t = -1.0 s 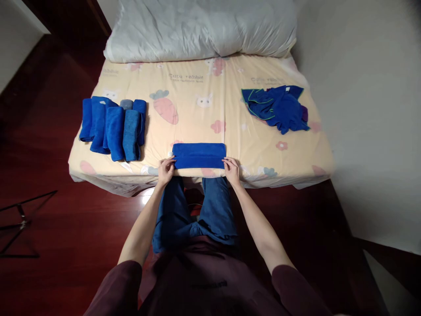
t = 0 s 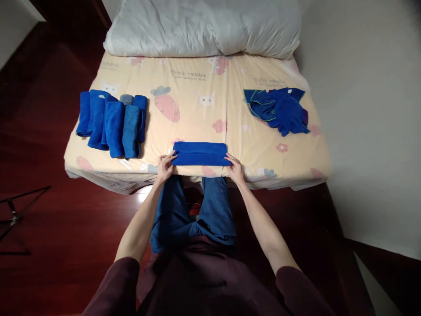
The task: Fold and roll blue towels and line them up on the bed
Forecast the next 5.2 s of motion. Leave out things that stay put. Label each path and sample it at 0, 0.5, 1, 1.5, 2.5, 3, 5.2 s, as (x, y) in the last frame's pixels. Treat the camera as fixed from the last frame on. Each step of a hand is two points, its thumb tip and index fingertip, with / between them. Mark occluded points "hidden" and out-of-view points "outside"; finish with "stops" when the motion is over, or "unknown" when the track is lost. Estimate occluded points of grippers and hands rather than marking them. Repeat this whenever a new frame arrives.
blue towel: (201, 154) (201, 158) (200, 159) (199, 160) (198, 160) (197, 159) (145, 125)
left hand: (174, 162)/(178, 157) (173, 157)/(172, 159) (173, 158)/(171, 157) (173, 158)/(171, 155) (177, 170)/(170, 158) (186, 154)/(183, 159) (149, 124)/(144, 124)
right hand: (227, 164)/(223, 158) (228, 160)/(226, 161) (226, 159)/(226, 161) (225, 159)/(227, 158) (218, 157)/(217, 149) (218, 165)/(213, 157) unknown

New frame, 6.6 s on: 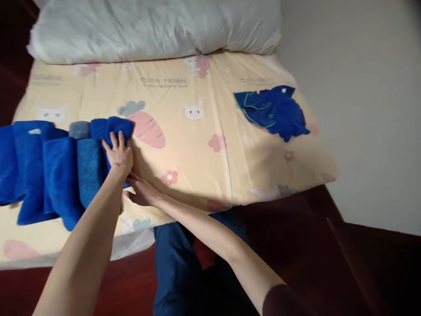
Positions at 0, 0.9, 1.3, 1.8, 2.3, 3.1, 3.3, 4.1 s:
blue towel: (120, 140) (121, 153) stops
blue towel: (287, 117) (287, 117) (318, 111) outside (261, 238) outside (190, 315) outside
left hand: (129, 148)/(129, 140) (225, 188)/(227, 179) (225, 189)/(226, 180) (252, 224)/(253, 210) (270, 312)/(280, 274) outside outside outside
right hand: (125, 193)/(114, 183) (292, 130)/(291, 124) (350, 105)/(361, 89) unknown

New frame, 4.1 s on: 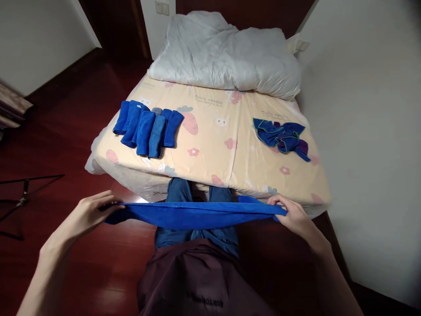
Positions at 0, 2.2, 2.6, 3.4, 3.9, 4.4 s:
blue towel: (196, 213) (232, 192) (261, 127) (238, 156) stops
left hand: (123, 206)/(121, 208) (154, 155)/(153, 157) (193, 78)/(184, 84) (179, 163)/(182, 162) (189, 168)/(192, 163) (219, 165)/(220, 156)

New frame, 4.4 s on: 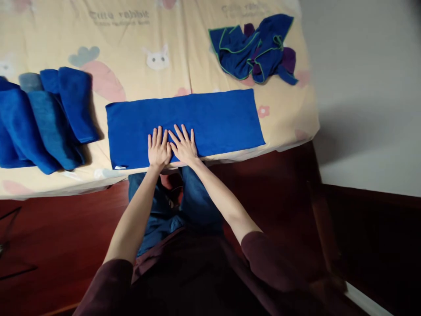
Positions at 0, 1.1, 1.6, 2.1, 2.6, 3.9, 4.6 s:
left hand: (172, 146)/(169, 132) (133, 156)/(122, 142) (179, 127)/(177, 113) (155, 118)/(148, 106) (126, 114)/(113, 103) (149, 188)/(142, 175) (149, 197)/(144, 185)
right hand: (169, 148)/(168, 133) (248, 131)/(256, 122) (177, 126)/(174, 112) (196, 115)/(195, 100) (229, 103)/(231, 91) (218, 165)/(216, 156) (192, 163)/(191, 165)

